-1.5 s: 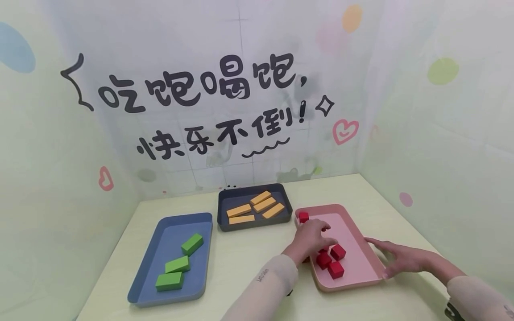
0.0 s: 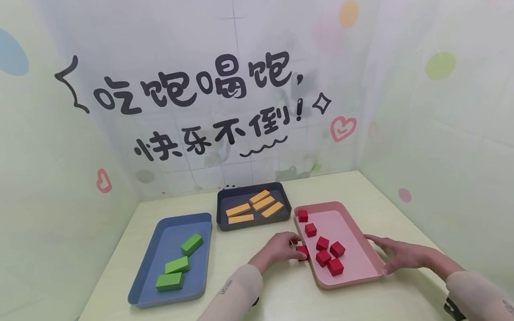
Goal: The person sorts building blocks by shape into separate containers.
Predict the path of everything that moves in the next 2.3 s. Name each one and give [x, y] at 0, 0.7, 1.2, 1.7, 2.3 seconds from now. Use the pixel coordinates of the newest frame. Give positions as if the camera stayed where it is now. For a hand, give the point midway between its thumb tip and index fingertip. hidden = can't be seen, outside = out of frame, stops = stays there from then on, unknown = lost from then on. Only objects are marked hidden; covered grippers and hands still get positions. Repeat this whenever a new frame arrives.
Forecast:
red cube block: [302, 253] [299, 248] [301, 226] [324, 226] [324, 233]
left hand: [297, 248] [294, 248] [297, 226] [319, 226] [319, 222]

